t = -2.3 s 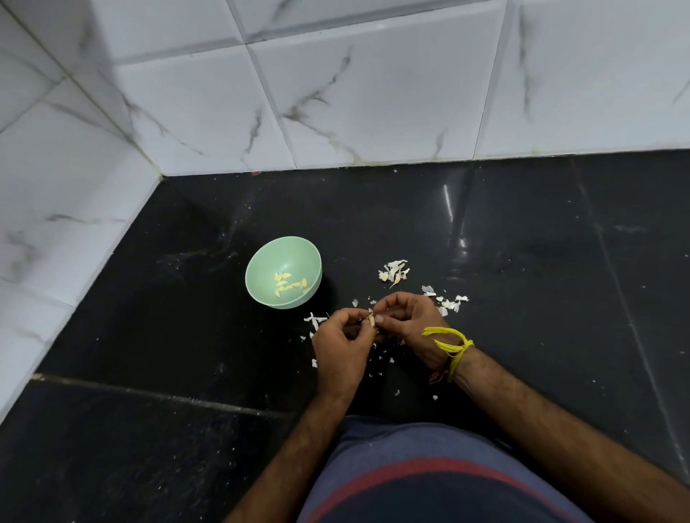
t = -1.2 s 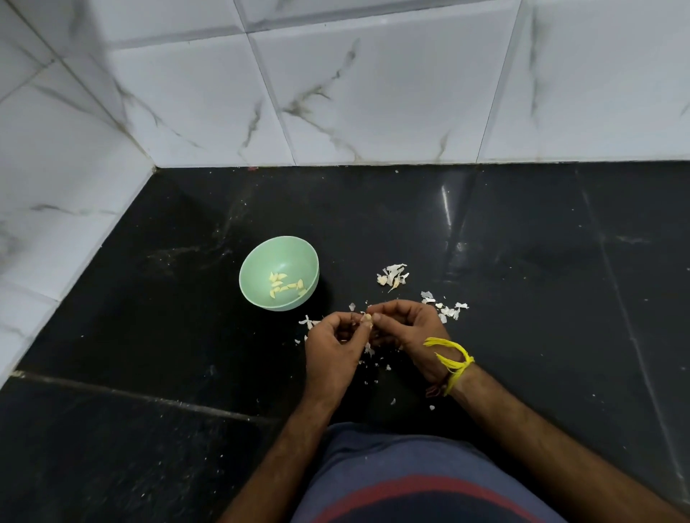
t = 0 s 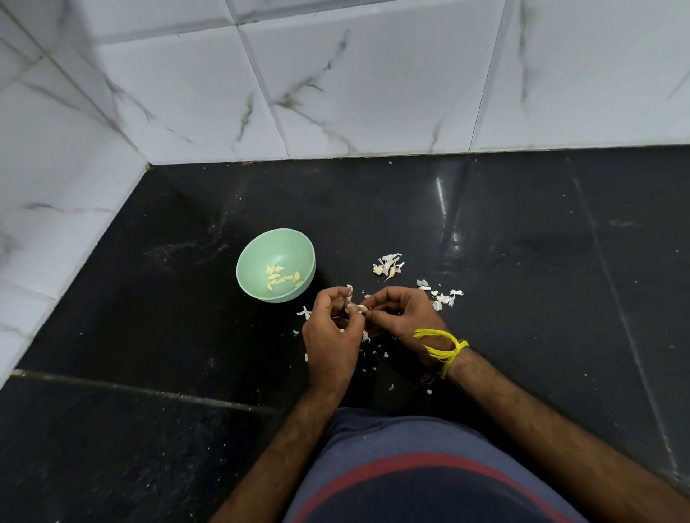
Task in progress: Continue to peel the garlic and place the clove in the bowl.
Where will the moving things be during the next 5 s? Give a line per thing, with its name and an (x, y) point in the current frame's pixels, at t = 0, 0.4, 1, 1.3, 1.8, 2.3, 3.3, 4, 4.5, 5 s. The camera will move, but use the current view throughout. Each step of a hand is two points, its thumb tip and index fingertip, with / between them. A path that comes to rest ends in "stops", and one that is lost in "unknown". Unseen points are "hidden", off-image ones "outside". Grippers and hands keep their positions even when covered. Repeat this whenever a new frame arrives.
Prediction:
small garlic clove: (362, 308) (360, 309) (375, 306) (364, 292) (284, 256) hidden hidden hidden hidden hidden
small garlic clove: hidden hidden hidden hidden hidden hidden hidden hidden (377, 279) (388, 301)
left hand: (354, 308)/(349, 290) (351, 310)/(355, 294) (344, 316)/(344, 315) (329, 319)/(331, 320) (336, 322)/(333, 325) (330, 320)/(329, 324) (360, 314)/(355, 306) (353, 313)/(345, 307) (355, 313)/(350, 308) (380, 301)/(380, 295)
right hand: (362, 313)/(364, 309) (364, 313)/(365, 306) (374, 306)/(373, 301) (378, 296)/(364, 290) (290, 255)/(285, 254) (308, 275)/(311, 273) (403, 291)/(399, 292) (391, 273)/(391, 265) (381, 283)/(378, 277) (391, 309)/(392, 302)

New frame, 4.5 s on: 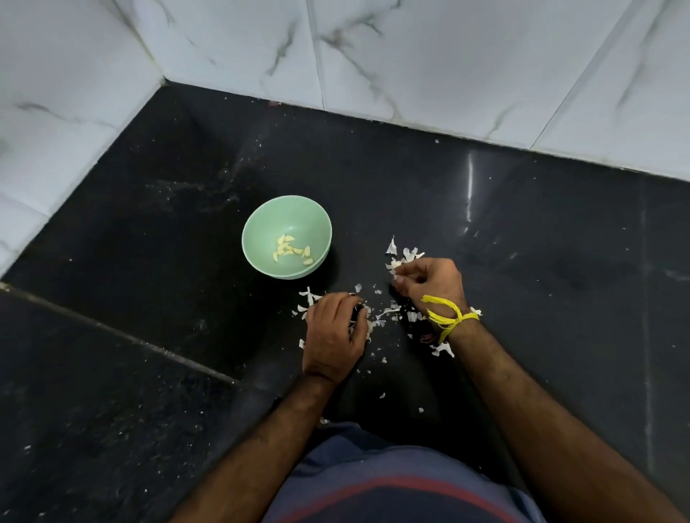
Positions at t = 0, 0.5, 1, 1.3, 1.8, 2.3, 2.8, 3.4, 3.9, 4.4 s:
small garlic clove: (394, 277) (402, 309) (396, 313) (394, 312) (390, 313) (384, 313) (388, 311) (393, 316) (394, 305) (386, 301)
left hand: (361, 310)/(357, 302) (393, 307)/(394, 300) (391, 312)/(394, 312) (387, 315)/(391, 311) (386, 319)/(387, 315) (383, 316)/(388, 322) (377, 316)/(382, 314) (388, 317)/(379, 297) (392, 316)/(395, 315) (385, 305)/(392, 305)
right hand: (397, 283)/(395, 276) (403, 320)/(406, 311) (398, 318)/(396, 318) (398, 313)/(395, 315) (391, 316)/(386, 316) (387, 316)/(386, 314) (391, 311)/(388, 311) (394, 312)/(391, 316) (393, 305)/(388, 312) (395, 301)/(393, 304)

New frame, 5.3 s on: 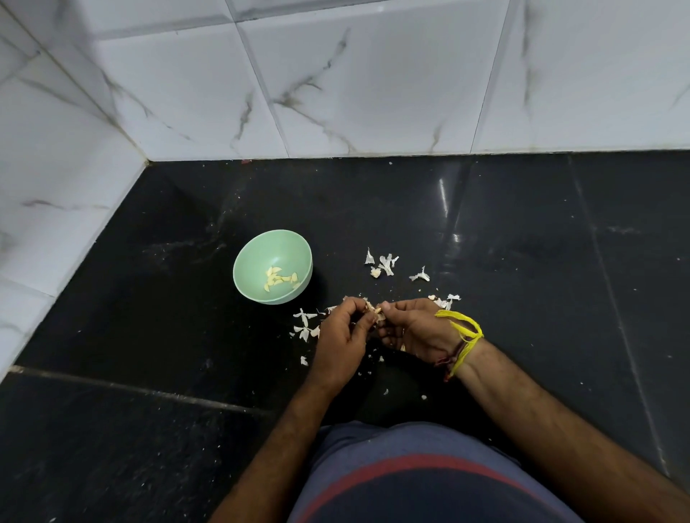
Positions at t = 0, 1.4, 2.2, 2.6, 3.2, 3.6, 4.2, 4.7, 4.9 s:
small garlic clove: (377, 311) (367, 292) hidden hidden hidden hidden hidden hidden hidden
pile of papery garlic skins: (306, 327) (306, 327) (306, 327) (306, 327) (306, 327) (306, 327) (306, 327) (306, 327) (324, 319)
left hand: (371, 312)/(373, 316) (337, 320)/(334, 327) (330, 323)/(330, 317) (335, 321)/(332, 325) (369, 313)/(369, 307) (380, 313)/(374, 314) (375, 311)/(372, 311) (350, 316)/(348, 311) (312, 335)/(293, 319)
right hand: (378, 306)/(373, 316) (369, 286)/(370, 295) (275, 242)/(276, 245) (332, 274)/(334, 273) (451, 285)/(455, 283) (456, 300)/(460, 294) (396, 268)/(400, 256) (389, 278)/(385, 282) (375, 260)/(376, 263)

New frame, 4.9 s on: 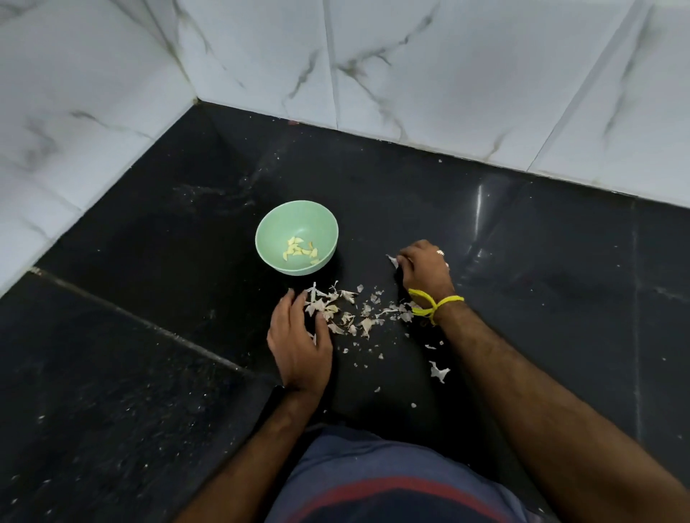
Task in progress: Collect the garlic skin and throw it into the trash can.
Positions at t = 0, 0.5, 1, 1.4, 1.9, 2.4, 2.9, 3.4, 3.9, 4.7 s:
pile of papery garlic skins: (350, 315) (366, 315) (353, 321) (367, 331) (353, 331) (340, 334) (333, 314) (337, 301) (347, 321) (328, 353)
left hand: (318, 315)/(303, 295) (356, 299)/(347, 280) (340, 303)/(336, 282) (391, 395)/(369, 315) (360, 349)/(343, 310) (334, 332)/(323, 304) (329, 301)/(323, 282) (336, 304)/(336, 291) (332, 314)/(328, 313) (288, 322)/(292, 310)
right hand: (400, 257)/(399, 260) (404, 260)/(405, 254) (406, 298)/(404, 297) (407, 335)/(398, 325) (420, 417)/(420, 377) (370, 396)/(387, 360) (378, 303)/(382, 303) (357, 306)/(360, 294) (350, 315)/(348, 313) (328, 352)/(326, 321)

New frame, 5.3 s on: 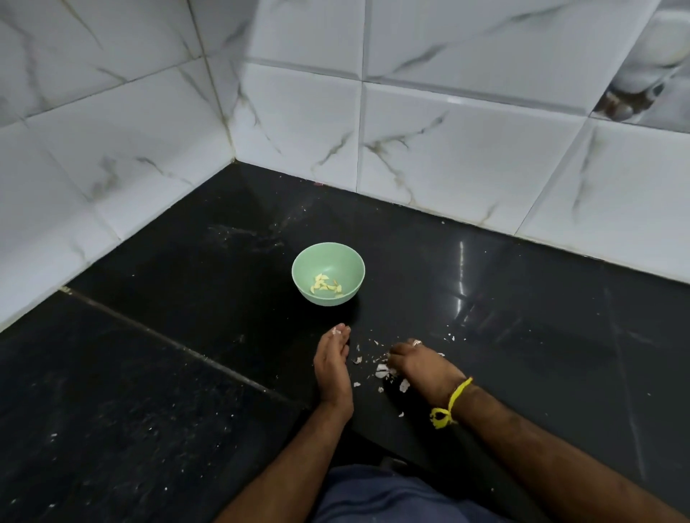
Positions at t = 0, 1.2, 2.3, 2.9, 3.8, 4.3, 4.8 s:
pile of papery garlic skins: (385, 371) (358, 337) (335, 366) (353, 369) (358, 369) (336, 382) (317, 382)
left hand: (336, 335)/(347, 326) (350, 312)/(370, 308) (327, 343)/(342, 340) (346, 342)/(362, 342) (352, 341)/(367, 343) (332, 352)/(347, 353) (310, 354)/(325, 354)
right hand: (403, 366)/(387, 363) (367, 317)/(360, 321) (456, 343)/(456, 340) (453, 329)/(447, 327) (457, 327)/(449, 317) (426, 393)/(430, 381) (383, 403)/(394, 388)

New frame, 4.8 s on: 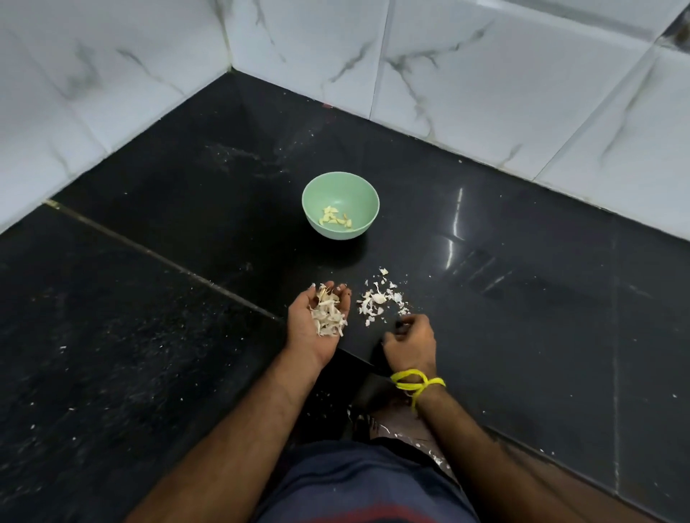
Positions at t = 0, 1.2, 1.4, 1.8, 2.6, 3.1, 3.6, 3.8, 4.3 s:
pile of papery garlic skins: (328, 312) (319, 298) (309, 297) (318, 300) (320, 302) (342, 293) (357, 291) (354, 292) (339, 298)
left hand: (322, 285)/(337, 285) (310, 273)/(326, 269) (300, 276)/(313, 268) (308, 275)/(322, 270) (310, 279)/(323, 272) (337, 272)/(348, 268) (352, 267)/(372, 263) (345, 270)/(361, 264) (333, 276)/(344, 273)
right hand: (390, 334)/(401, 322) (396, 259)/(396, 259) (352, 276)/(350, 281) (363, 289)/(367, 293) (349, 324)/(352, 293) (388, 276)/(387, 276) (374, 270)/(361, 272) (367, 265)/(362, 263) (389, 292)/(386, 293)

